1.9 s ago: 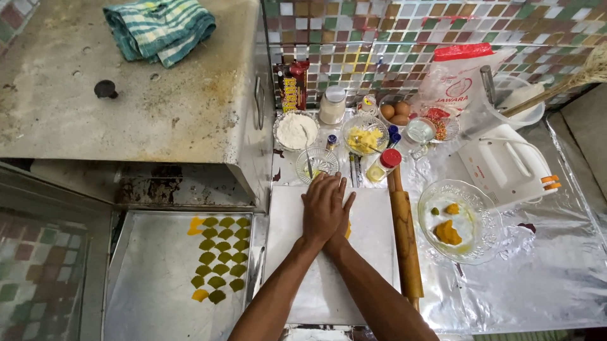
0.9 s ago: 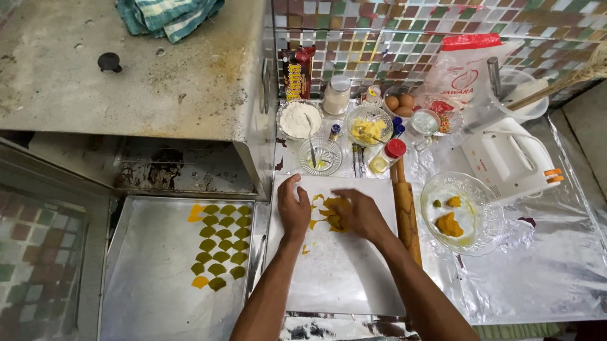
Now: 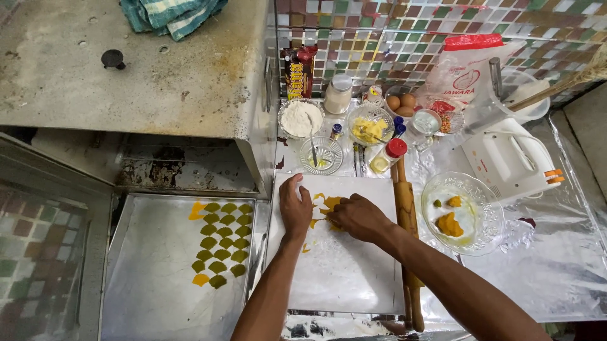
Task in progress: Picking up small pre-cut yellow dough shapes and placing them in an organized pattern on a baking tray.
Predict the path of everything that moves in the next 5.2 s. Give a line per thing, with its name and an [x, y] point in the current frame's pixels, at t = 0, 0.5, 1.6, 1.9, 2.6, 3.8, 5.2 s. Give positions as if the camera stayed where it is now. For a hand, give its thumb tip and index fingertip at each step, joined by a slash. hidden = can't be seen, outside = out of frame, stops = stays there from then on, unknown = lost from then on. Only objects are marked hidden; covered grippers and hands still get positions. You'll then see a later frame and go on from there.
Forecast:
small metal cookie cutter: [332, 218] [332, 218] [354, 200] [354, 200] [354, 200] [354, 200] hidden
yellow fan-shaped dough piece: hidden hidden [333, 220] [333, 220] [333, 220] [333, 220] [330, 204]
left hand: [301, 188]/[303, 176] [301, 189]/[303, 176] [300, 189]/[302, 177] [300, 189]/[302, 177] [299, 189]/[302, 177] [300, 189]/[302, 177] [330, 198]/[325, 206]
right hand: [338, 223]/[342, 223] [336, 224]/[338, 224] [345, 231]/[344, 225] [342, 231]/[344, 231] [335, 228]/[337, 228] [343, 232]/[343, 228] [340, 207]/[338, 203]

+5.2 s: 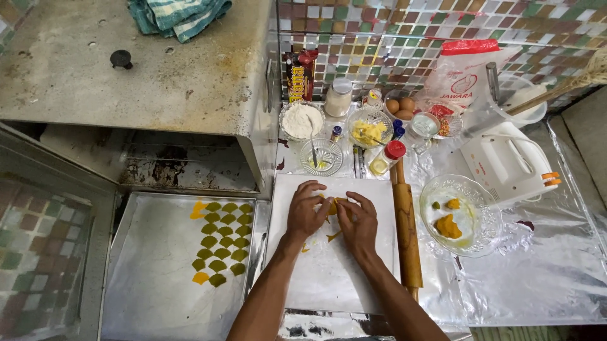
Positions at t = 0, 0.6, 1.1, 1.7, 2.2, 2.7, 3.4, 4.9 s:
yellow fan-shaped dough piece: [330, 205] [312, 191] [306, 191] [228, 213] [199, 223] [196, 225] hidden [195, 225]
left hand: [330, 198]/[326, 206] [319, 191]/[319, 185] [305, 195]/[311, 195] [228, 219]/[227, 214] [193, 226]/[191, 224] [192, 230]/[189, 230] [202, 223]/[202, 216] [312, 205]/[316, 201]
right hand: [340, 207]/[338, 203] [343, 208]/[340, 200] [345, 207]/[341, 201] [344, 207]/[341, 202] [343, 206]/[340, 202] [343, 207]/[340, 202] [350, 205]/[346, 199] [348, 213]/[349, 195]

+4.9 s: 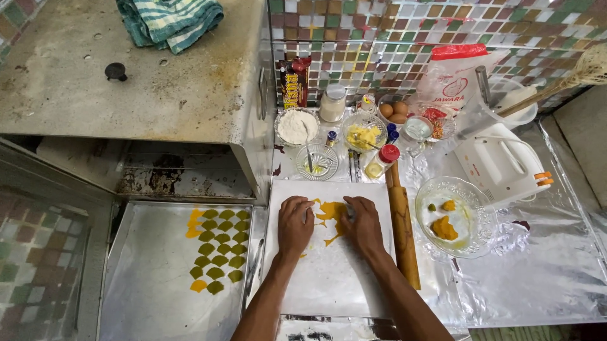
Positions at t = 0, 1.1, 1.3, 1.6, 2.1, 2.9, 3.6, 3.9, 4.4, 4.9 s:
small metal cookie cutter: [349, 210] [330, 210] stops
right hand: [344, 217]/[345, 199] [332, 219]/[333, 197] [331, 216]/[332, 196] [338, 207]/[339, 191] [329, 167]/[346, 156] [316, 174]/[335, 166] [315, 171]/[338, 162] [321, 167]/[343, 161] [327, 175]/[333, 165] [340, 214]/[334, 215]

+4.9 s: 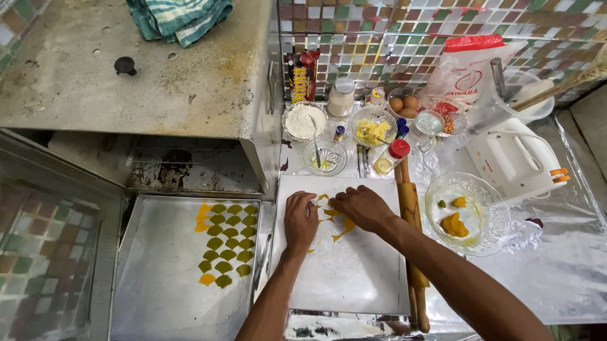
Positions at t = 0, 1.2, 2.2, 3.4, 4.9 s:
small metal cookie cutter: [334, 203] hidden [357, 189] stops
right hand: [348, 209]/[341, 210] [362, 197]/[358, 183] [337, 223]/[330, 215] [333, 200]/[334, 196] [347, 195]/[347, 197]

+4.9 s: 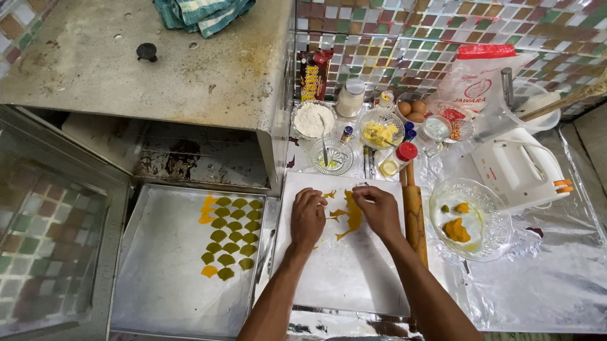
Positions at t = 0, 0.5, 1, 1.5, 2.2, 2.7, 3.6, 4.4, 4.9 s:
yellow fan-shaped dough piece: [349, 195] [343, 214] [323, 212] [229, 220] [203, 229] stops
left hand: [318, 204]/[324, 206] [332, 211]/[336, 202] [317, 216]/[317, 209] [223, 229]/[222, 222] [194, 234]/[194, 231] [193, 234]/[193, 229] [187, 240]/[191, 230] [326, 226]/[332, 222] [320, 218]/[327, 214]
right hand: [353, 195]/[353, 196] [353, 212]/[350, 212] [352, 217]/[348, 214] [364, 222]/[362, 219] [363, 224]/[361, 217] [363, 223]/[361, 217] [364, 223]/[362, 217] [366, 206]/[369, 197] [366, 198]/[365, 194]

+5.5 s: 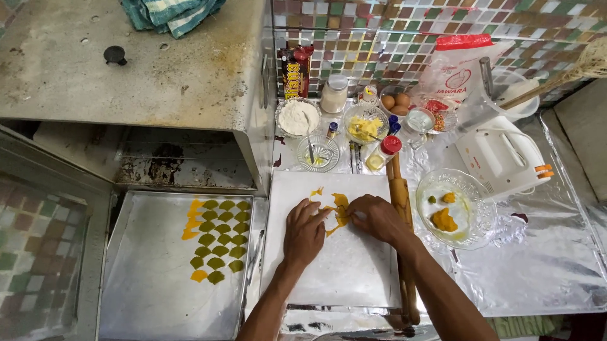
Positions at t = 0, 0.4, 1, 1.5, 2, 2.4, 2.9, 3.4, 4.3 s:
left hand: [321, 222]/[330, 213] [325, 229]/[337, 221] [322, 224]/[329, 220] [322, 224]/[328, 220] [322, 223]/[328, 220] [322, 222]/[327, 219] [318, 219]/[324, 212] [312, 218]/[317, 206] [305, 218]/[311, 203]
right hand: [353, 217]/[348, 215] [352, 217]/[346, 214] [344, 224]/[345, 212] [338, 221]/[346, 212] [346, 224]/[343, 211] [344, 224]/[343, 209] [337, 170]/[349, 156] [318, 176]/[339, 161] [318, 172]/[343, 159]

